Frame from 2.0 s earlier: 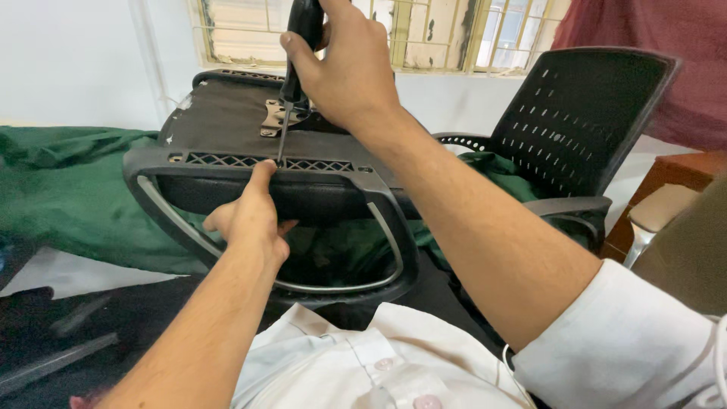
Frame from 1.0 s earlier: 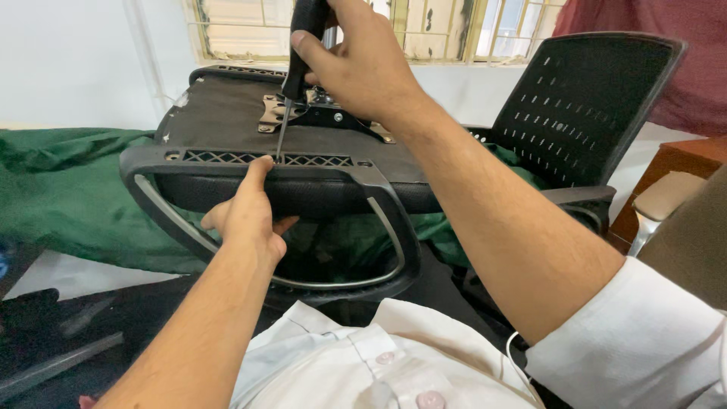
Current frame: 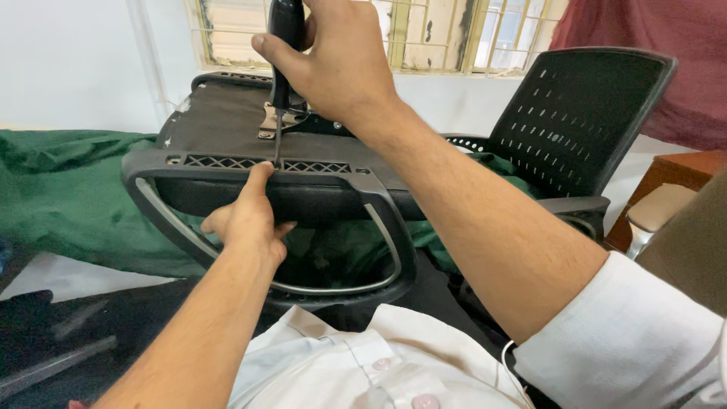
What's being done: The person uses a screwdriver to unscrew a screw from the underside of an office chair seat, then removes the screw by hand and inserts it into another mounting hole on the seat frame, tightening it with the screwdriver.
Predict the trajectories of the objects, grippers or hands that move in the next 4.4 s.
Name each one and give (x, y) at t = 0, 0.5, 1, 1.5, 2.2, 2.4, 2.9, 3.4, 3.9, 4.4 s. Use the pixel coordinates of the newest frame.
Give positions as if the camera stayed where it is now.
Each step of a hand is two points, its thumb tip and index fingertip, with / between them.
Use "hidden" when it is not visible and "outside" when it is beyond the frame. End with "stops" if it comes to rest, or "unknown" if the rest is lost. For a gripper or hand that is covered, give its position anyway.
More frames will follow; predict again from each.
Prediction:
black-handled flat screwdriver: (282, 73) (315, 83) (312, 79) (303, 82) (296, 86) (301, 79) (287, 80) (297, 82) (292, 82) (289, 80)
left hand: (270, 166)/(205, 231) (271, 166)/(211, 225) (272, 165)/(209, 229) (272, 164)/(214, 223) (273, 165)/(216, 219) (273, 165)/(213, 224) (271, 166)/(207, 232) (272, 166)/(211, 227) (271, 166)/(207, 231) (271, 165)/(213, 226)
right hand: (256, 37)/(276, 4) (302, 29)/(328, 7) (304, 39)/(324, 24) (295, 53)/(311, 20) (296, 58)/(294, 25) (300, 56)/(313, 4) (287, 57)/outside (298, 59)/(298, 11) (303, 67)/(295, 3) (291, 64)/outside

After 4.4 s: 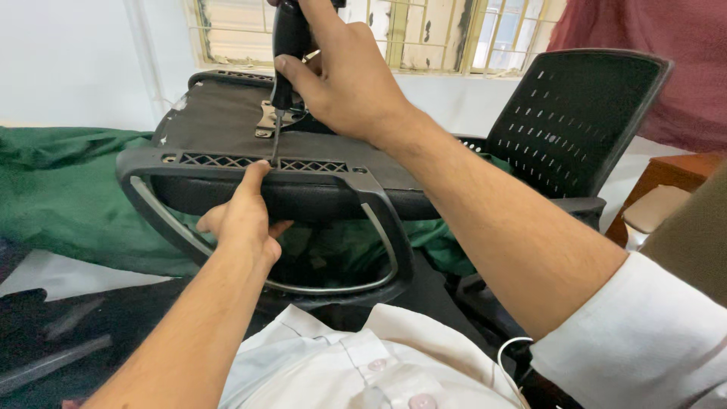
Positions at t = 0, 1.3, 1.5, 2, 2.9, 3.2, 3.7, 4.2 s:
black-handled flat screwdriver: (284, 77) (368, 91) (393, 129) (366, 171) (396, 145) (398, 148) (383, 146) (388, 143)
left hand: (266, 163)/(208, 225) (266, 166)/(210, 223) (265, 163)/(211, 223) (297, 147)/(272, 149) (354, 182)/(359, 205) (340, 189)/(343, 196) (315, 165)/(332, 179) (293, 164)/(311, 173)
right hand: (285, 61)/outside (401, 62)/(422, 39) (419, 99)/(418, 105) (379, 132)/(382, 133) (420, 109)/(435, 112) (428, 115)/(443, 115) (417, 118)/(431, 124) (427, 120)/(444, 127)

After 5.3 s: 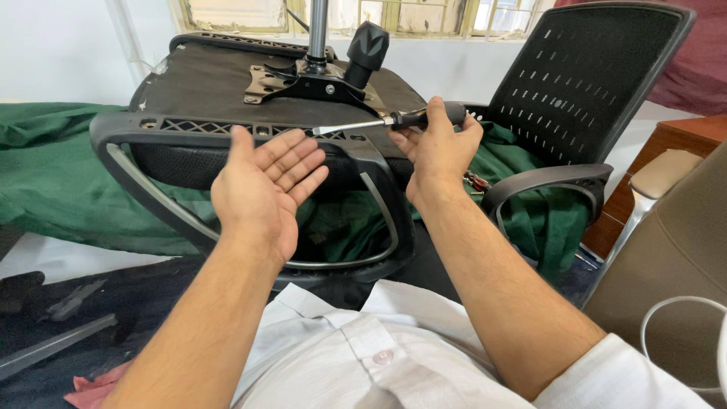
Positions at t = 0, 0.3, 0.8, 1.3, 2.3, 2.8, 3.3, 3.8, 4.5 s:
black-handled flat screwdriver: (393, 120) (393, 121) (389, 122) (400, 120) (382, 107) (390, 112) (413, 112) (413, 90) (358, 83)
left hand: (233, 132)/(300, 136) (220, 134)/(300, 129) (307, 135)/(315, 146) (291, 135)/(301, 164) (302, 116)/(308, 168) (309, 128)/(319, 173) (318, 128)/(325, 166) (385, 97)/(370, 103) (361, 87)/(351, 110)
right hand: (435, 101)/(460, 114) (435, 99)/(457, 112) (430, 99)/(456, 112) (441, 98)/(465, 110) (413, 84)/(421, 84) (421, 92)/(422, 94) (429, 79)/(439, 84) (431, 53)/(433, 53) (459, 157)/(463, 155)

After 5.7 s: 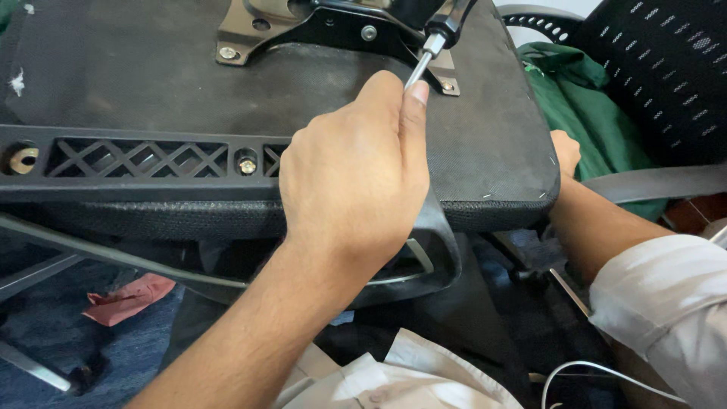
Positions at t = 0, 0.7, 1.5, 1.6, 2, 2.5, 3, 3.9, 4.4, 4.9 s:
black-handled flat screwdriver: (435, 41) (430, 40) outside (355, 6) (246, 77) (212, 102) (431, 60) hidden hidden hidden
brass-coloured screw: hidden hidden (347, 8) (316, 7) (167, 56) outside outside outside outside outside
black loop armrest with silver trim: (233, 216) (233, 216) (233, 216) (233, 216) (233, 216) (233, 216) (233, 216) (239, 213) (259, 198) (263, 222)
left hand: (423, 90)/(397, 134) (416, 85)/(396, 149) (354, 57)/(349, 117) (333, 42)/(331, 106) (105, 29)/(145, 11) outside outside outside outside outside
right hand: (525, 150)/(540, 158) (534, 146)/(551, 154) outside outside outside/(178, 41) (101, 59)/(106, 90) outside (342, 52)/(352, 64) (277, 56)/(290, 67) (167, 80)/(191, 86)

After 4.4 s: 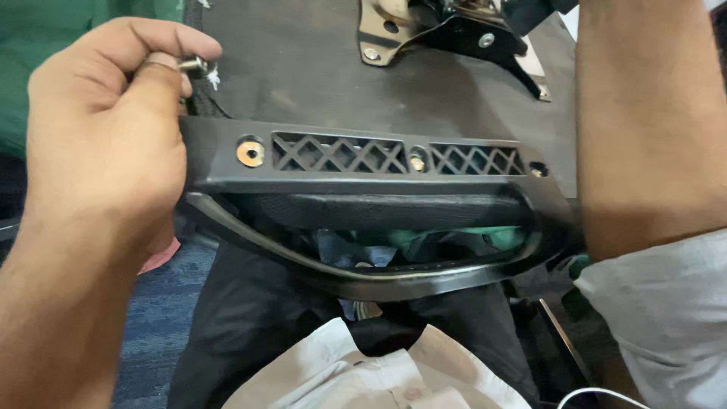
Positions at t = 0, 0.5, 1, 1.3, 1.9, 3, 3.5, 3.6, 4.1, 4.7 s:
black-handled flat screwdriver: hidden hidden (420, 131) (419, 122) (363, 147) (407, 113) (519, 68) (534, 34) outside outside
brass-coloured screw: (193, 67) (243, 100) (307, 143) (301, 125) (309, 219) hidden (238, 180) (229, 165) (269, 157) (282, 164)
black loop armrest with silver trim: (381, 210) (394, 236) (394, 236) (394, 236) (397, 249) (369, 276) (359, 248) (355, 242) (392, 240) (396, 241)
left hand: (170, 66)/(211, 56) (199, 39)/(216, 67) (279, 128)/(305, 103) (292, 137)/(310, 98) (293, 263)/(265, 181) (256, 226)/(232, 194) (222, 191)/(215, 159) (214, 178)/(211, 155) (260, 170)/(263, 128) (271, 178)/(270, 144)
right hand: (453, 83)/(459, 94) (428, 109)/(433, 114) (335, 150)/(340, 154) (336, 123)/(337, 132) (325, 194)/(327, 180) (363, 151)/(359, 133) (530, 31)/(467, 34) outside outside unknown

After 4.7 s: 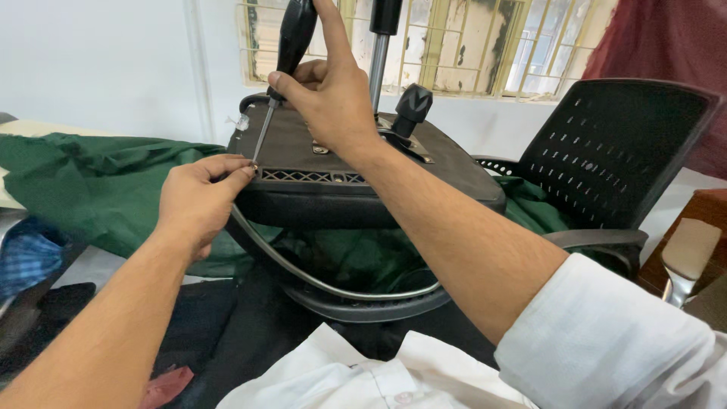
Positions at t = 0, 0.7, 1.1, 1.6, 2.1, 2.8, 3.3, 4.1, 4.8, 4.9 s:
black-handled flat screwdriver: (281, 80) (273, 79) (263, 77) (265, 78) (263, 78) (257, 82) (242, 83) (254, 85) (275, 86) (270, 88)
left hand: (249, 170)/(250, 163) (252, 172)/(248, 166) (251, 173)/(254, 165) (249, 174)/(249, 175) (252, 174)/(251, 166) (254, 171)/(254, 166) (267, 187)/(251, 165) stops
right hand: (275, 76)/outside (266, 78)/outside (256, 84)/outside (257, 85)/outside (256, 82)/outside (244, 69)/(255, 3) (229, 70)/outside (228, 67)/outside (280, 57)/(281, 16) (260, 51)/(258, 0)

